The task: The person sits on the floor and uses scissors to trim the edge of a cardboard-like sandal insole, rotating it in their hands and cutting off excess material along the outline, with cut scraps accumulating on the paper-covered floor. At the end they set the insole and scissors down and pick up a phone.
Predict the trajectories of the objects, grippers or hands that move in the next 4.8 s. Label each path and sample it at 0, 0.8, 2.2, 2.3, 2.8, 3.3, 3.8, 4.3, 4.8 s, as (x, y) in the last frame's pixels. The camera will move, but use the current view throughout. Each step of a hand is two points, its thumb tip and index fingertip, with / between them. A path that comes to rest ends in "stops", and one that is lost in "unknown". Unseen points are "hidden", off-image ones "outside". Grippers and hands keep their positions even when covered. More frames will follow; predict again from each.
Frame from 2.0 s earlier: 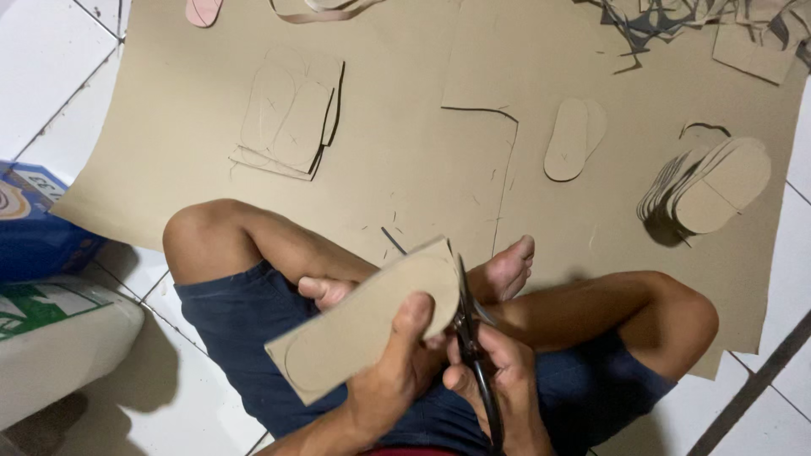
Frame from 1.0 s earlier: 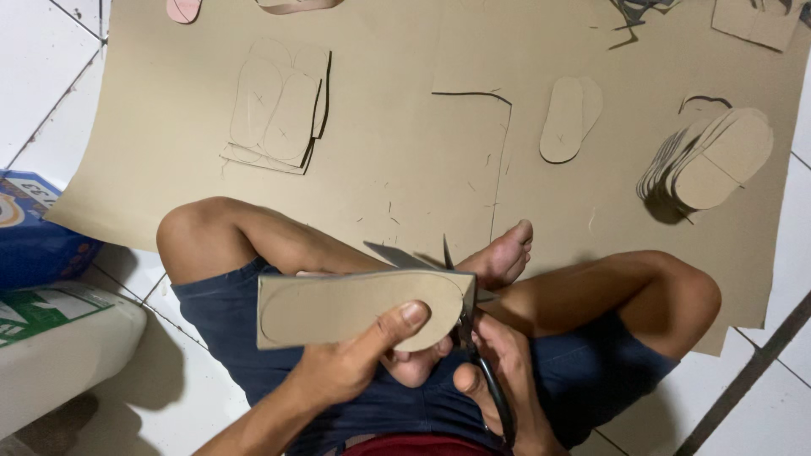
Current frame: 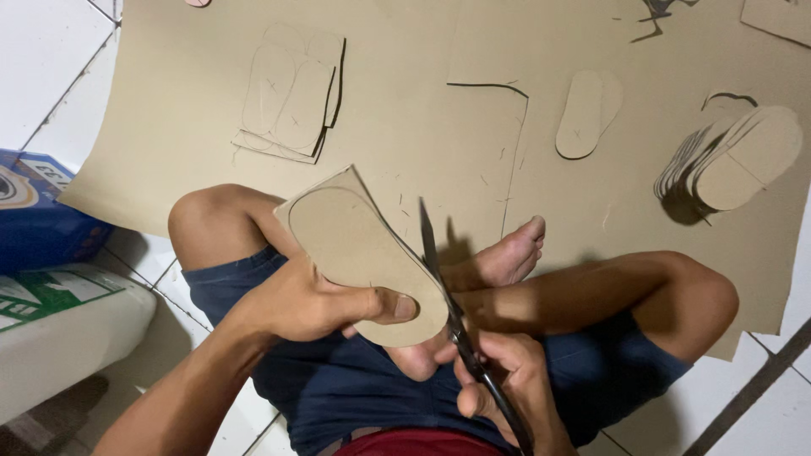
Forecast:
black-handled scissors: (459, 332) (474, 352) (483, 340) (480, 337) (482, 352) (474, 348) (475, 349) (462, 348) (473, 326)
tan insole with gray back: (366, 260) (406, 281) (446, 349) (447, 352) (441, 363) (420, 374) (405, 380) (359, 367) (375, 312)
left hand: (402, 299)/(410, 290) (406, 280)/(424, 275) (424, 302)/(440, 290) (423, 301)/(440, 286) (424, 308)/(445, 297) (426, 317)/(439, 326) (431, 327)/(421, 344) (412, 311)/(382, 322) (427, 286)/(444, 287)
right hand: (463, 398)/(451, 366) (447, 377)/(445, 352) (465, 356)/(456, 335) (462, 362)/(455, 345) (448, 364)/(440, 346) (453, 372)/(438, 330) (452, 378)/(442, 330) (447, 390)/(448, 368) (454, 362)/(445, 326)

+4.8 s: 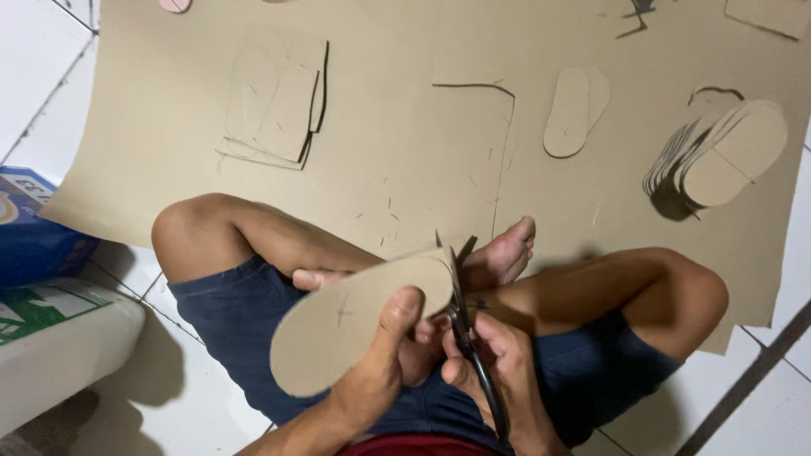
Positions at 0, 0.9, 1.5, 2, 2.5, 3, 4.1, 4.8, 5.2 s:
black-handled scissors: (463, 332) (465, 342) (459, 346) (455, 350) (505, 322) (504, 317) (525, 300) (577, 214) (507, 295)
tan insole with gray back: (362, 320) (349, 310) (346, 287) (357, 284) (419, 317) (436, 283) (458, 282) (571, 122) (571, 122)
left hand: (414, 293)/(432, 293) (406, 307)/(419, 316) (406, 312)/(409, 317) (403, 321)/(404, 322) (416, 294)/(423, 248) (426, 294)/(443, 276) (448, 301)/(464, 273) (425, 234)/(421, 213) (433, 291)/(444, 277)
right hand: (442, 369)/(435, 331) (461, 389)/(442, 349) (456, 399)/(442, 358) (451, 413)/(443, 369) (480, 372)/(456, 341) (472, 333)/(465, 330) (529, 308)/(491, 312) (552, 216)/(554, 232) (476, 303)/(480, 283)

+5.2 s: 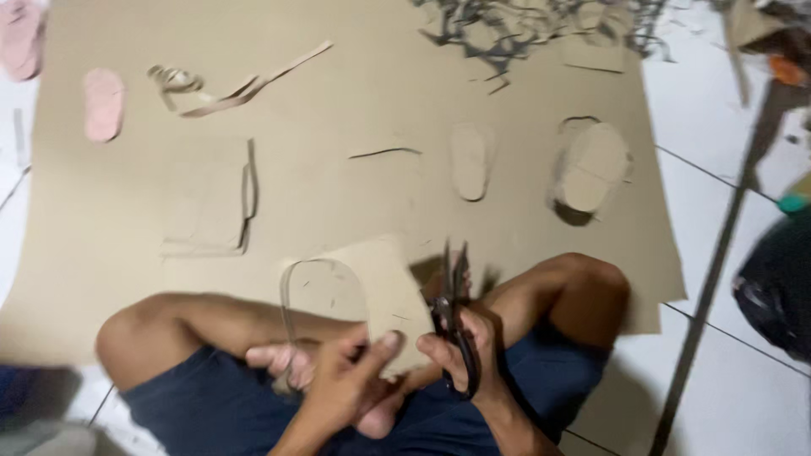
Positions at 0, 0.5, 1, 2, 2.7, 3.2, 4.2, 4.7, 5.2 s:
black-handled scissors: (452, 319) (443, 359) (442, 383) (422, 371) (418, 375) (434, 346) (416, 370) stops
tan insole with gray back: (390, 301) (363, 332) (379, 383) (352, 412) (319, 421) (351, 380) (305, 376) (301, 370) (305, 352)
left hand: (386, 333)/(395, 318) (347, 304)/(355, 286) (367, 335)/(354, 374) (366, 348)/(334, 390) (360, 361)/(326, 380) (366, 349)/(366, 313) (357, 342)/(361, 336) (357, 341)/(376, 352) (360, 339)/(371, 343)
right hand: (427, 334)/(428, 315) (420, 366)/(425, 373) (419, 357)/(407, 323) (402, 399)/(397, 376) (406, 414)/(412, 395) (422, 379)/(421, 377) (404, 407)/(395, 361) (407, 408)/(402, 373) (413, 405)/(402, 374)

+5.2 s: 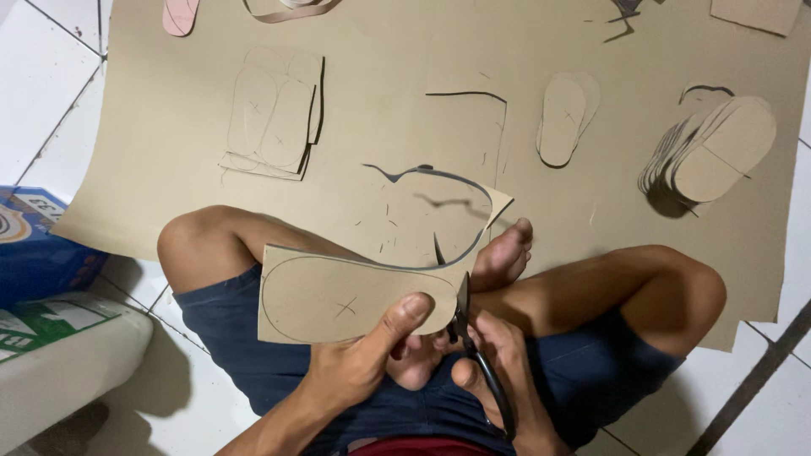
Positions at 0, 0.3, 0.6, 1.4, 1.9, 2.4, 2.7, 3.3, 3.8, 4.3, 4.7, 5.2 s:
black-handled scissors: (465, 336) (460, 338) (456, 342) (456, 343) (466, 357) (485, 382) (493, 389) (474, 361) (465, 348) stops
tan insole with gray back: (357, 299) (348, 279) (348, 268) (376, 259) (389, 282) (405, 302) (422, 332) (421, 357) (404, 368) (388, 378) (370, 344) (365, 327)
left hand: (414, 297)/(423, 302) (411, 299)/(421, 305) (411, 301)/(417, 300) (385, 271)/(395, 290) (397, 292)/(402, 319) (397, 291)/(413, 292) (408, 303)/(427, 309) (414, 312)/(431, 330) (408, 325)/(426, 335) (404, 335)/(416, 346) (399, 319)/(408, 291) (406, 307)/(423, 280)
right hand: (459, 377)/(444, 338) (457, 382)/(446, 350) (455, 388)/(443, 354) (435, 372)/(441, 359) (438, 371)/(439, 360) (445, 374)/(449, 362) (457, 353)/(453, 326) (451, 372)/(447, 358) (438, 373)/(435, 351) (445, 383)/(452, 368) (449, 383)/(445, 359) (454, 383)/(445, 335)

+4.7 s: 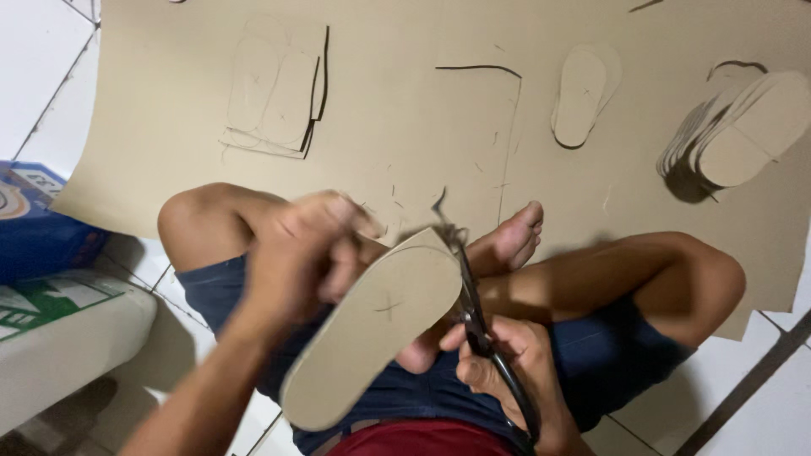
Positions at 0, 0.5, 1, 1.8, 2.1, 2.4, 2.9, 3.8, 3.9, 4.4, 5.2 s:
black-handled scissors: (476, 329) (470, 330) (470, 334) (467, 337) (465, 342) (463, 343) (461, 339) (499, 294) (480, 286) (506, 283) (493, 318)
tan insole with gray back: (374, 329) (370, 314) (360, 303) (357, 296) (362, 303) (361, 292) (365, 286) (436, 303) (450, 295) (439, 258) (445, 281)
left hand: (403, 305)/(413, 276) (410, 294)/(429, 266) (409, 297)/(428, 298) (409, 307)/(418, 304) (407, 320)/(415, 310) (400, 321)/(415, 305) (391, 316)/(400, 314) (403, 271)/(427, 247) (424, 287)/(434, 244) (429, 280)/(440, 268) (429, 261)/(449, 247)
right hand: (453, 370)/(450, 344) (458, 372)/(450, 321) (459, 378)/(453, 345) (465, 386)/(455, 354) (461, 392)/(451, 348) (460, 397)/(460, 367) (460, 404)/(469, 376) (465, 319)/(446, 298) (480, 306)/(441, 284) (484, 290)/(469, 291) (468, 319)/(464, 302)

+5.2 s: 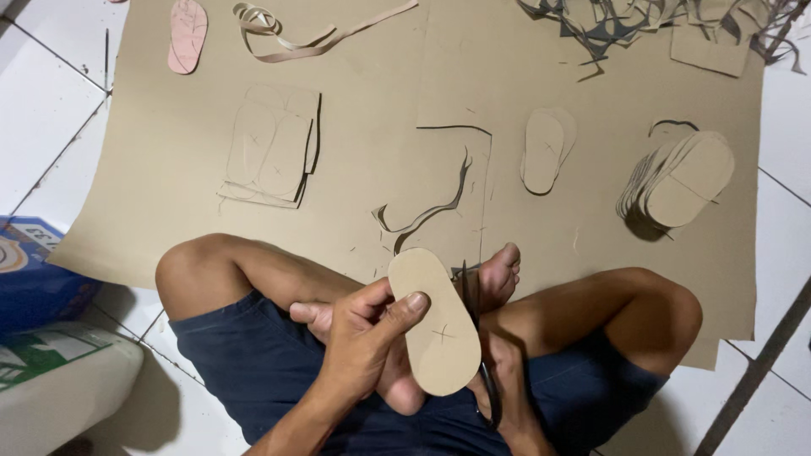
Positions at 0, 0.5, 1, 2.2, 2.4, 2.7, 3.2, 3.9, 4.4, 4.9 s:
black-handled scissors: (480, 355) (477, 332) (564, 239) (517, 242) (497, 249) (485, 259) (443, 324) (453, 356) (447, 346) (463, 366)
tan insole with gray back: (433, 320) (425, 326) (510, 203) (545, 155) stops
tan sheet with two insole outlines: (270, 146) (270, 146) (270, 146) (270, 146) (270, 146) (267, 147) (352, 203) (387, 235) (386, 242) (405, 287)
left hand: (418, 299)/(436, 286) (417, 304)/(433, 296) (403, 278)/(408, 254) (405, 136)/(386, 98) (298, 165)/(255, 139) (258, 153)/(231, 150) (369, 258)/(378, 258) (392, 289)/(390, 327) (393, 298)/(402, 318) (399, 318)/(398, 368)
right hand: (457, 356)/(452, 340) (465, 342)/(461, 351) (524, 244)/(524, 257) (498, 255)/(508, 238) (482, 266)/(484, 253) (471, 276)/(466, 279) (450, 350)/(424, 327) (444, 383)/(425, 327) (426, 386)/(438, 362) (428, 374)/(427, 353)

